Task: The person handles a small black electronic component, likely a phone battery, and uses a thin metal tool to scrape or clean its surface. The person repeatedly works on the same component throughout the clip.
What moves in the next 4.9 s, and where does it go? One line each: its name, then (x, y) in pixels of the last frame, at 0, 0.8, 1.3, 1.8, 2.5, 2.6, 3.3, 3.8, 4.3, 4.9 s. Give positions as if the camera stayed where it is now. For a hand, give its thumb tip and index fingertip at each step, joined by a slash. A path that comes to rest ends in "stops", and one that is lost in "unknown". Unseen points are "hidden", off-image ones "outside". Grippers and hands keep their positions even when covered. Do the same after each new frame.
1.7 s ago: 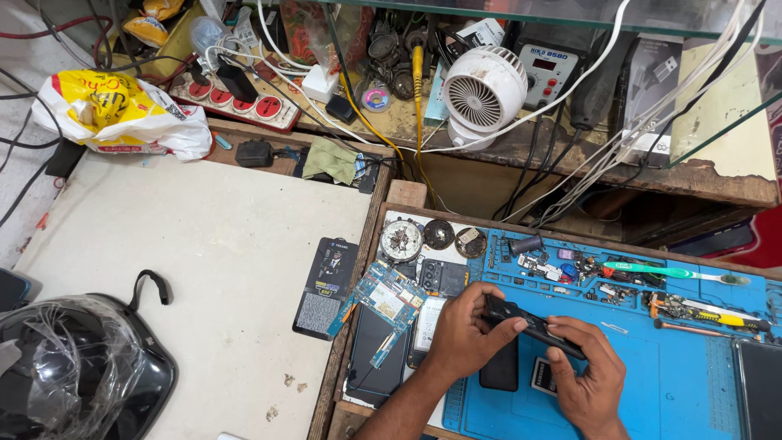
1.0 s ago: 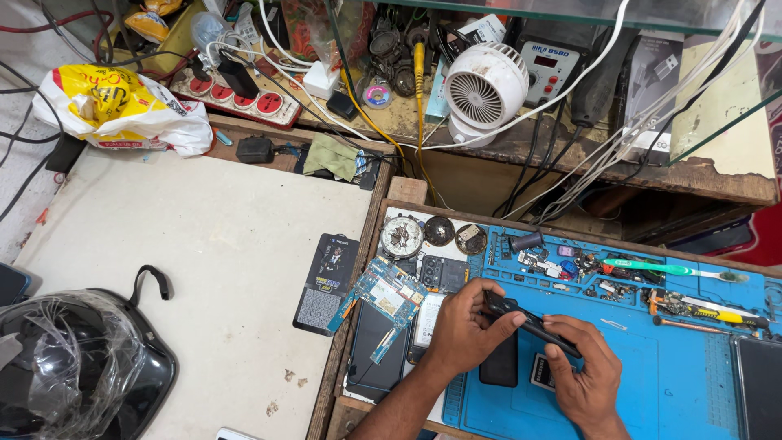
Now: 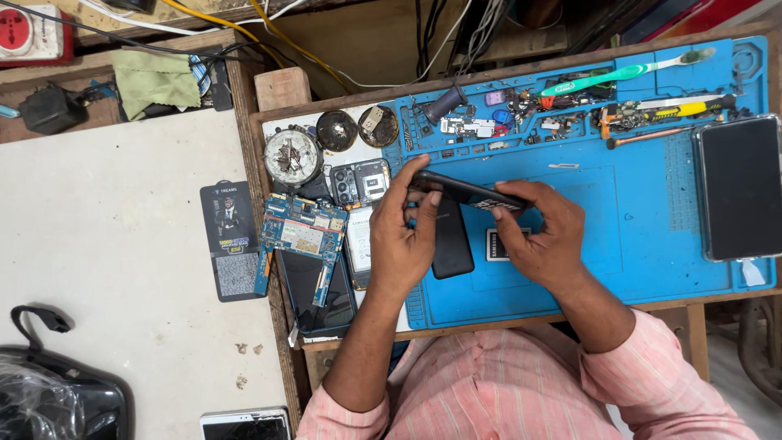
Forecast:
black smartphone without back cover: (470, 194) (445, 205) (444, 209) (436, 212) (402, 201) (398, 202) (429, 225) (464, 253) (460, 244) hidden
small black Samsung battery: (503, 244) (503, 244) (503, 244) (503, 244) (503, 244) (503, 244) (533, 258) (532, 241) (483, 259) hidden
black charger adapter: (51, 110) (51, 110) (51, 110) (51, 110) (51, 110) (51, 110) (51, 110) (51, 110) (51, 110) (38, 88)
left hand: (441, 195)/(425, 157) (454, 212)/(403, 147) (454, 215)/(404, 148) (459, 225)/(413, 164) (413, 210)/(371, 145) (390, 204)/(373, 144) (454, 230)/(398, 152) (479, 249)/(463, 200) (476, 254)/(467, 244) (487, 246)/(483, 220)
right hand: (496, 206)/(502, 185) (493, 243)/(472, 209) (487, 247)/(470, 216) (479, 250)/(465, 221) (495, 249)/(504, 208) (513, 257)/(527, 210) (527, 265)/(533, 238) (546, 233)/(549, 222) (512, 196)/(512, 168) (12, 127)/outside

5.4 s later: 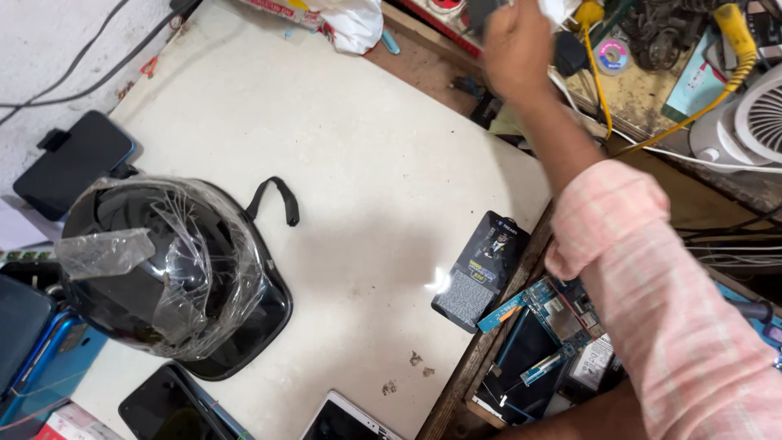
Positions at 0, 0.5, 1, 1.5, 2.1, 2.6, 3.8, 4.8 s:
small black Samsung battery: hidden hidden hidden outside outside (718, 408) outside outside
black charger adapter: (485, 15) outside outside outside stops
black cable with bare wire tips: hidden hidden hidden (549, 88) (664, 175) outside outside (546, 329)
left hand: (676, 432)/(683, 402) (682, 434)/(695, 400) (688, 433)/(707, 396) outside/(743, 394) outside/(703, 424) (737, 406)/(722, 389) outside outside
right hand: (495, 3)/(496, 9) outside (482, 21)/outside (542, 137)/(564, 80) (650, 205)/(658, 171) outside outside outside/(483, 439)

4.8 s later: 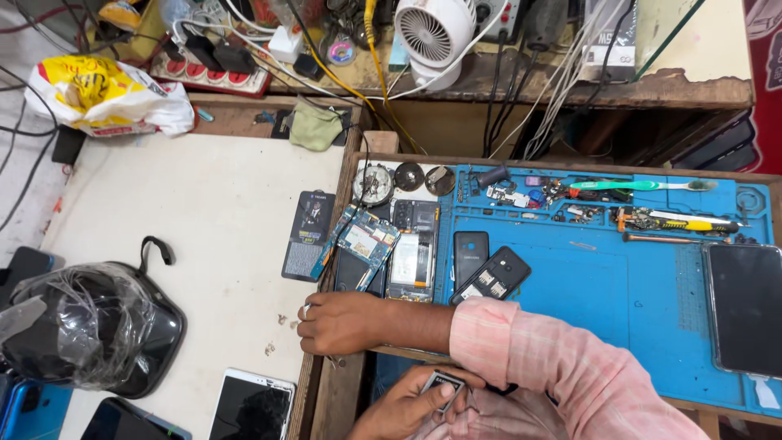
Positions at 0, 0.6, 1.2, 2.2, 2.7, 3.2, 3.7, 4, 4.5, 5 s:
small black Samsung battery: (442, 390) (401, 269) (455, 198) (455, 210) (477, 218) (476, 220) (463, 209) (470, 218) (473, 217) (478, 221)
black cable with bare wire tips: (342, 238) (427, 200) (533, 184) (510, 200) (509, 207) (505, 212) (519, 198) (509, 204) (508, 206) (507, 214)
left hand: (450, 391)/(478, 389) (430, 266)/(416, 269) (498, 201)/(485, 175) (486, 199)/(482, 201) (507, 206)/(500, 211) (502, 205)/(495, 222) (492, 199)/(490, 196) (507, 213)/(500, 194) (504, 205)/(497, 204) (502, 203)/(496, 211)
right hand: (320, 345)/(323, 338) (436, 201)/(435, 192) (538, 186)/(543, 179) (515, 206)/(520, 198) (510, 216)/(512, 203) (509, 218)/(510, 208) (520, 204)/(519, 194) (514, 208)/(513, 198) (511, 214)/(512, 202) (511, 219)/(513, 207)

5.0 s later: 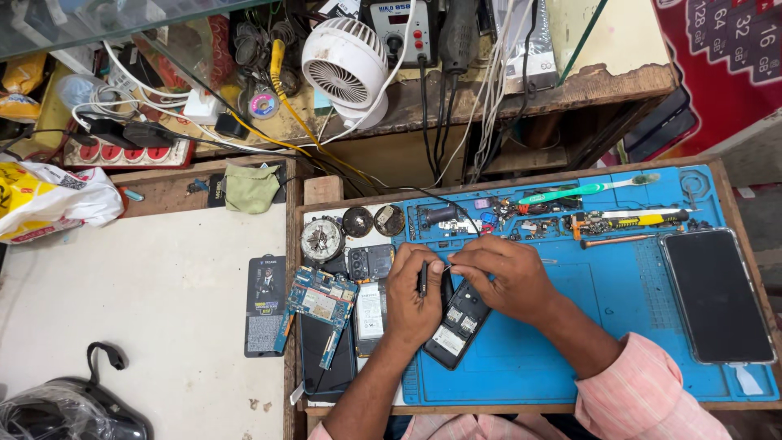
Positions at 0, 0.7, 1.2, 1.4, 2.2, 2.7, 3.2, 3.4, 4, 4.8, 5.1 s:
small black Samsung battery: (423, 280) (427, 263) (453, 262) (430, 250) (419, 263) (419, 269) (427, 261) stops
black cable with bare wire tips: (450, 266) (483, 238) (482, 238) (486, 236) (480, 238) (480, 240) (481, 242) (479, 243) (471, 246) (467, 255) (464, 259)
left hand: (441, 259)/(439, 264) (437, 263)/(438, 258) (453, 268)/(451, 253) (429, 254)/(433, 241) (443, 267)/(430, 244) (418, 261)/(430, 268) (444, 262)/(436, 245) (414, 254)/(430, 247) (450, 274)/(430, 236) (455, 269)/(426, 240) (461, 277)/(433, 241)
right hand: (455, 270)/(455, 258) (481, 240)/(485, 230) (486, 236)/(485, 228) (490, 234)/(489, 226) (481, 238)/(480, 231) (482, 239)/(482, 232) (484, 240)/(483, 232) (482, 242)/(484, 235) (475, 249)/(476, 240) (470, 253)/(473, 247) (468, 259)/(471, 254)

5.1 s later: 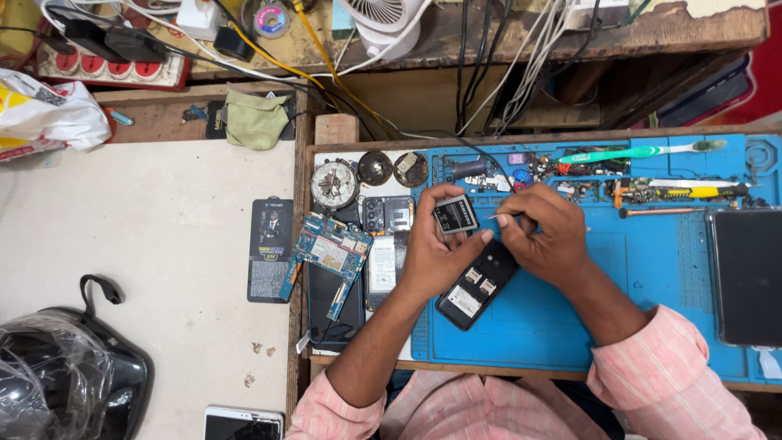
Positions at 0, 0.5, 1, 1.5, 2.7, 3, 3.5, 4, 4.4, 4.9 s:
black cable with bare wire tips: (495, 216) (490, 224) (488, 227) (488, 227) (487, 230) (487, 231) (487, 232) (487, 232) (487, 231) (491, 226)
right hand: (499, 216)/(504, 212) (494, 223)/(497, 219) (491, 228)/(496, 223) (493, 228)/(496, 222) (492, 232)/(496, 226) (492, 232)/(497, 228) (492, 235)/(495, 229) (493, 233)/(493, 228) (494, 234)/(492, 224) (498, 223)/(499, 218)

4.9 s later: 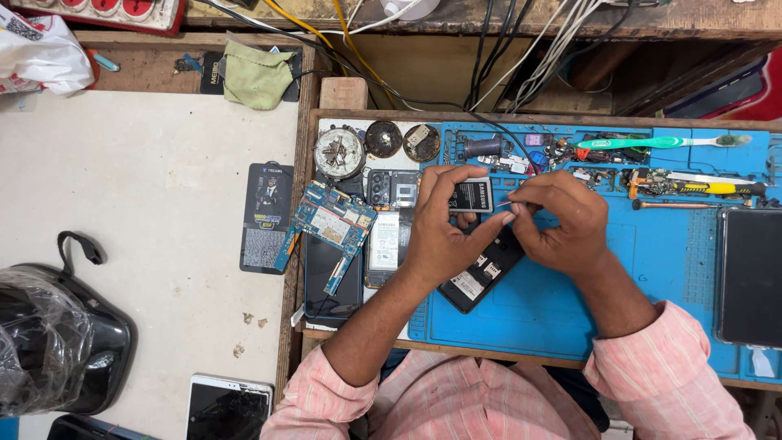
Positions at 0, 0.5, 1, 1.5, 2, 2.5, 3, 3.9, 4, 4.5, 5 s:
left hand: (504, 217)/(484, 171) (503, 216)/(483, 171) (501, 213)/(475, 169) (501, 218)/(484, 176) (506, 225)/(491, 180) (502, 222)/(490, 181) (499, 221)/(493, 184) (500, 221)/(493, 182) (498, 220)/(491, 181) (502, 223)/(493, 181) (507, 233)/(496, 181)
right hand: (515, 201)/(517, 195) (517, 199)/(519, 193) (515, 196)/(520, 191) (508, 204)/(517, 202) (508, 208)/(513, 207) (506, 211)/(512, 209) (505, 212)/(507, 210) (501, 223)/(502, 208) (500, 223)/(502, 207) (500, 219)/(502, 211) (505, 217)/(506, 210)

